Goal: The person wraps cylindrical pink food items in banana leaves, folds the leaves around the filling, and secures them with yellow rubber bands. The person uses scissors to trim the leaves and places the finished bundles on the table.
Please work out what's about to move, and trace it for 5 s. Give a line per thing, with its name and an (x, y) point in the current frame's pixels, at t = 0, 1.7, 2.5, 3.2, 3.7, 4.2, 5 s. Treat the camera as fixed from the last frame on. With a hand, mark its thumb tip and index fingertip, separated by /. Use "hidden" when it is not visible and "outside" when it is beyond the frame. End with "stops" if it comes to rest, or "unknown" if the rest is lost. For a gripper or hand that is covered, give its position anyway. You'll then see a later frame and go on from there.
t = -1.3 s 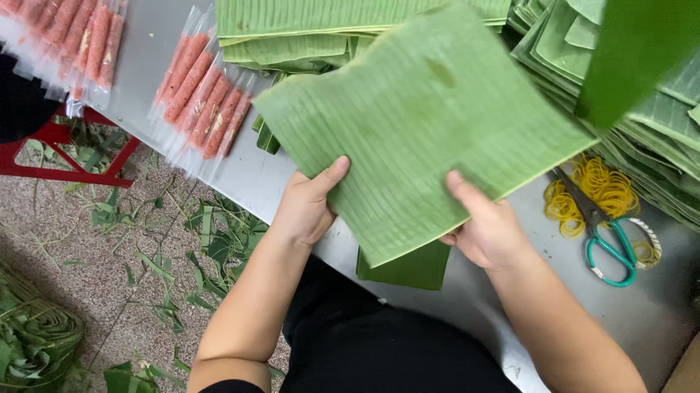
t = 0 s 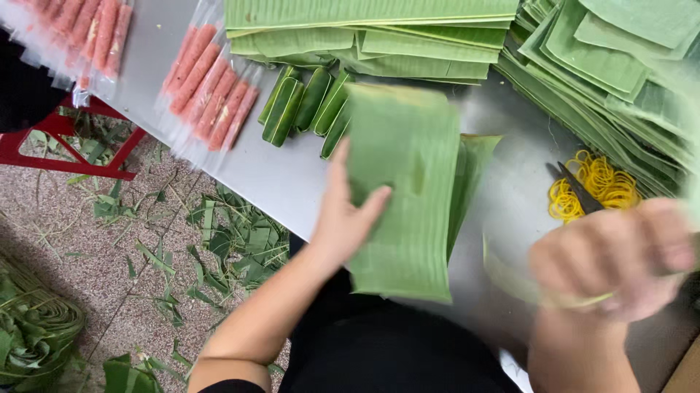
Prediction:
banana leaf wrapper with a brownish spot: (402, 191) (423, 150) stops
torn banana leaf strips: hidden (358, 185) (340, 194) (339, 199) (374, 157) (399, 193) (384, 66)
large pale banana leaf sheet: hidden hidden hidden hidden (579, 56) (550, 102) (539, 71)
left hand: (384, 191)/(348, 135) (355, 192)/(362, 181) (355, 190)/(364, 162) (338, 190)/(361, 170) (341, 128)/(394, 118) (418, 139)/(426, 121) (420, 96)/(438, 96)
right hand: (654, 245)/(635, 261) (343, 318)/(336, 254) (355, 119)/(357, 106) unknown

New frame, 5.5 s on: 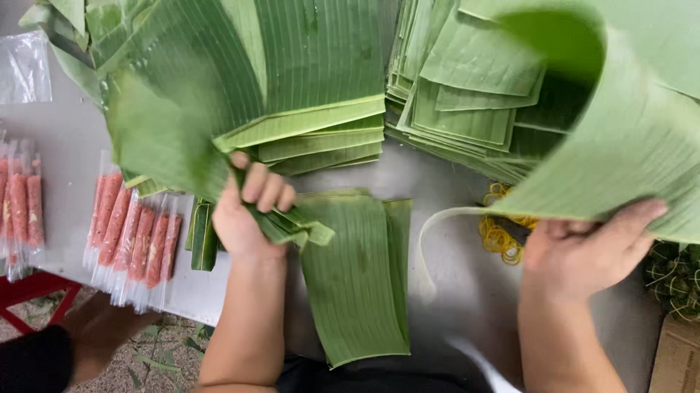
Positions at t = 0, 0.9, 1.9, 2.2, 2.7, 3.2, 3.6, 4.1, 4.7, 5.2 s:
banana leaf wrapper with a brownish spot: (352, 278) (352, 278) (352, 278) (352, 278) (352, 278) (352, 278) (352, 278) (352, 278) (352, 278) (348, 246)
torn banana leaf strips: (279, 221) (387, 276) (350, 267) (347, 270) (351, 276) (347, 278) (348, 275) (344, 268) (350, 303) (352, 297)
large pale banana leaf sheet: (618, 142) (494, 98) stops
pink meat stick in plastic sleeve: (170, 248) (170, 248) (173, 229) (177, 254) (346, 301) (352, 302) hidden hidden hidden hidden
left hand: (240, 163)/(251, 156) (400, 259)/(404, 253) (183, 250)/(160, 253) (188, 277)/(161, 272) (315, 313)/(329, 299) (335, 314)/(323, 315) (345, 300)/(339, 284) (346, 306)/(338, 296) (359, 367)/(352, 362) (348, 335)/(349, 319)
right hand: (625, 200)/(575, 205) (402, 309)/(407, 268) (347, 324)/(320, 312) (338, 342)/(320, 315) (378, 304)/(378, 304) (366, 304)/(377, 301) (364, 301)/(357, 287) (366, 295)/(350, 283) (389, 364)/(362, 311) (379, 332)/(369, 304)

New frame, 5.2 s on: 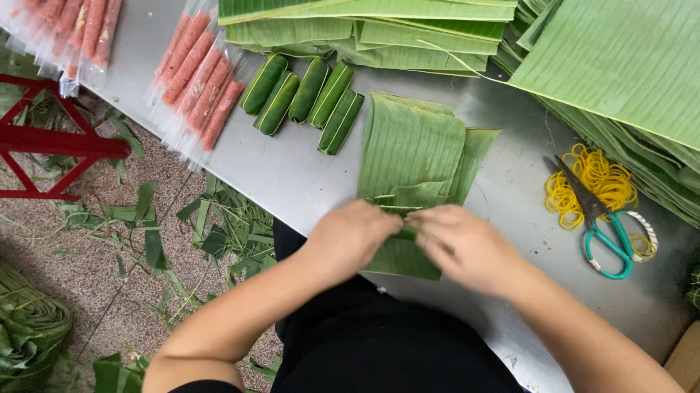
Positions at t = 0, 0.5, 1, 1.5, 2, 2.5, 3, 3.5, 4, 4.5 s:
banana leaf wrapper with a brownish spot: (409, 164) (407, 161) (410, 158) (402, 155) (400, 143) (396, 212) (419, 249) (421, 285) (407, 290) (427, 276)
left hand: (390, 240)/(396, 225) (395, 233)/(396, 211) (390, 211)/(389, 186) (390, 174)/(393, 149) (402, 164)/(398, 121) (404, 229)/(401, 184) (401, 294)/(408, 191) (413, 281)/(425, 227) (404, 267)/(433, 276) (415, 302)/(446, 237)
right hand: (417, 250)/(413, 223) (410, 235)/(411, 211) (409, 208)/(408, 183) (416, 172)/(414, 150) (419, 164)/(420, 131) (411, 260)/(408, 211) (419, 286)/(417, 228) (410, 295)/(402, 259) (404, 280)/(405, 252) (454, 244)/(436, 238)

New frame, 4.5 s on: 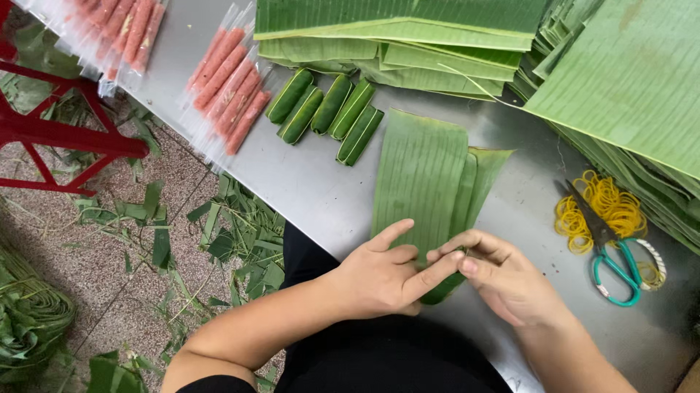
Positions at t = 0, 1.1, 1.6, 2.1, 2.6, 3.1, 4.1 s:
banana leaf wrapper with a brownish spot: (442, 284) (448, 276) (441, 270) (420, 227) (409, 258) (426, 234) (314, 94)
large pale banana leaf sheet: (626, 85) (626, 85) (626, 85) (626, 85) (626, 85) (626, 85) (557, 107)
yellow rubber band: hidden (598, 228) (470, 244) (417, 232) (410, 263) (438, 235) (313, 104)
left hand: (422, 314)/(459, 252) (436, 325)/(440, 224) (426, 325)/(455, 225) (420, 274)/(414, 193) (430, 277)/(378, 211) (445, 277)/(418, 192) (368, 181)/(372, 143)
right hand: (464, 260)/(447, 253) (606, 232)/(616, 236) (469, 255)/(468, 254) (425, 277)/(437, 278) (473, 241)/(439, 220) (435, 287)/(428, 240) (472, 199)/(466, 216)

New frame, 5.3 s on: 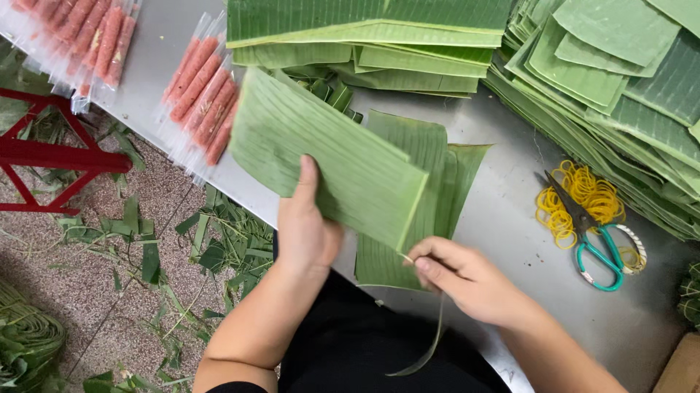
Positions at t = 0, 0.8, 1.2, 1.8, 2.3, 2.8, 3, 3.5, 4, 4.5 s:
teal-handled scissors: (584, 224) (624, 217) (448, 290) (310, 244) (180, 277) (507, 193) (579, 198) outside stops
large pale banana leaf sheet: (326, 158) (231, 143) (213, 173) (188, 263) (56, 331) (365, 199) (408, 212) (463, 200) stops
bunch of brown-edged banana leaf pieces: (607, 44) (607, 44) (607, 44) (607, 44) (607, 44) (607, 44) (607, 44) (607, 44) (648, 43) (613, 28)
left hand: (304, 164)/(312, 142) (275, 163)/(284, 164) (267, 196)/(258, 178) (255, 250)/(257, 225) (151, 322)/(155, 292) (341, 259)/(344, 235) (370, 234)/(370, 181) (444, 167)/(451, 105) (497, 114)/(505, 98) (476, 69)/(491, 80)
right hand: (429, 261)/(421, 256) (624, 256)/(649, 236) (457, 328)/(436, 270) (319, 266)/(323, 262) (191, 298)/(223, 312) (479, 223)/(503, 216) (554, 229)/(584, 220) (544, 104)/(631, 30) (592, 92)/(634, 60) (547, 124)/(556, 88)

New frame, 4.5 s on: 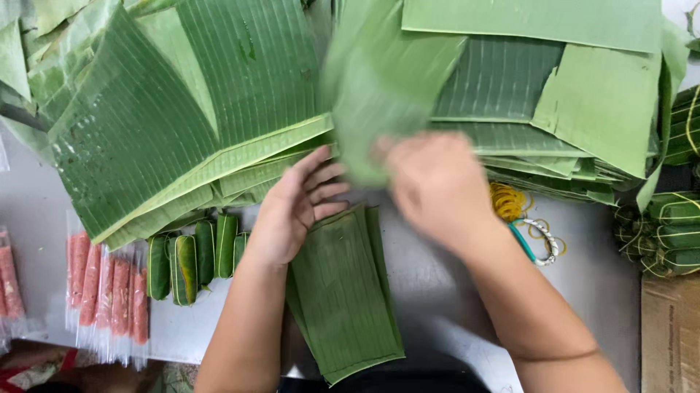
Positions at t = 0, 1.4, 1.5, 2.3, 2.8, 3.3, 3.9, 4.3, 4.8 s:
teal-handled scissors: (518, 229) (518, 229) (518, 229) (494, 238) (388, 278) (356, 229) (391, 206) (448, 259) (500, 260)
bunch of brown-edged banana leaf pieces: (385, 87) (346, 150) (340, 147) (255, 149) (207, 181) (219, 205) (266, 204) (146, 197) (270, 153)
small banana leaf offcuts: hidden hidden hidden hidden hidden hidden (397, 128) (338, 186) (389, 193)
left hand: (300, 172)/(329, 158) (316, 192)/(324, 164) (336, 200)/(328, 173) (284, 176)/(271, 155) (271, 192)/(271, 185) (303, 197)/(309, 199) (352, 211)/(365, 219) (234, 202)/(237, 188) (300, 210)/(304, 194)
right hand: (392, 182)/(377, 152) (373, 159)/(387, 150) (373, 164)/(389, 140) (512, 269)/(527, 249) (408, 326)/(389, 277) (360, 253)/(360, 257) (391, 226)/(379, 234) (448, 286)/(469, 261) (381, 224)/(383, 191)

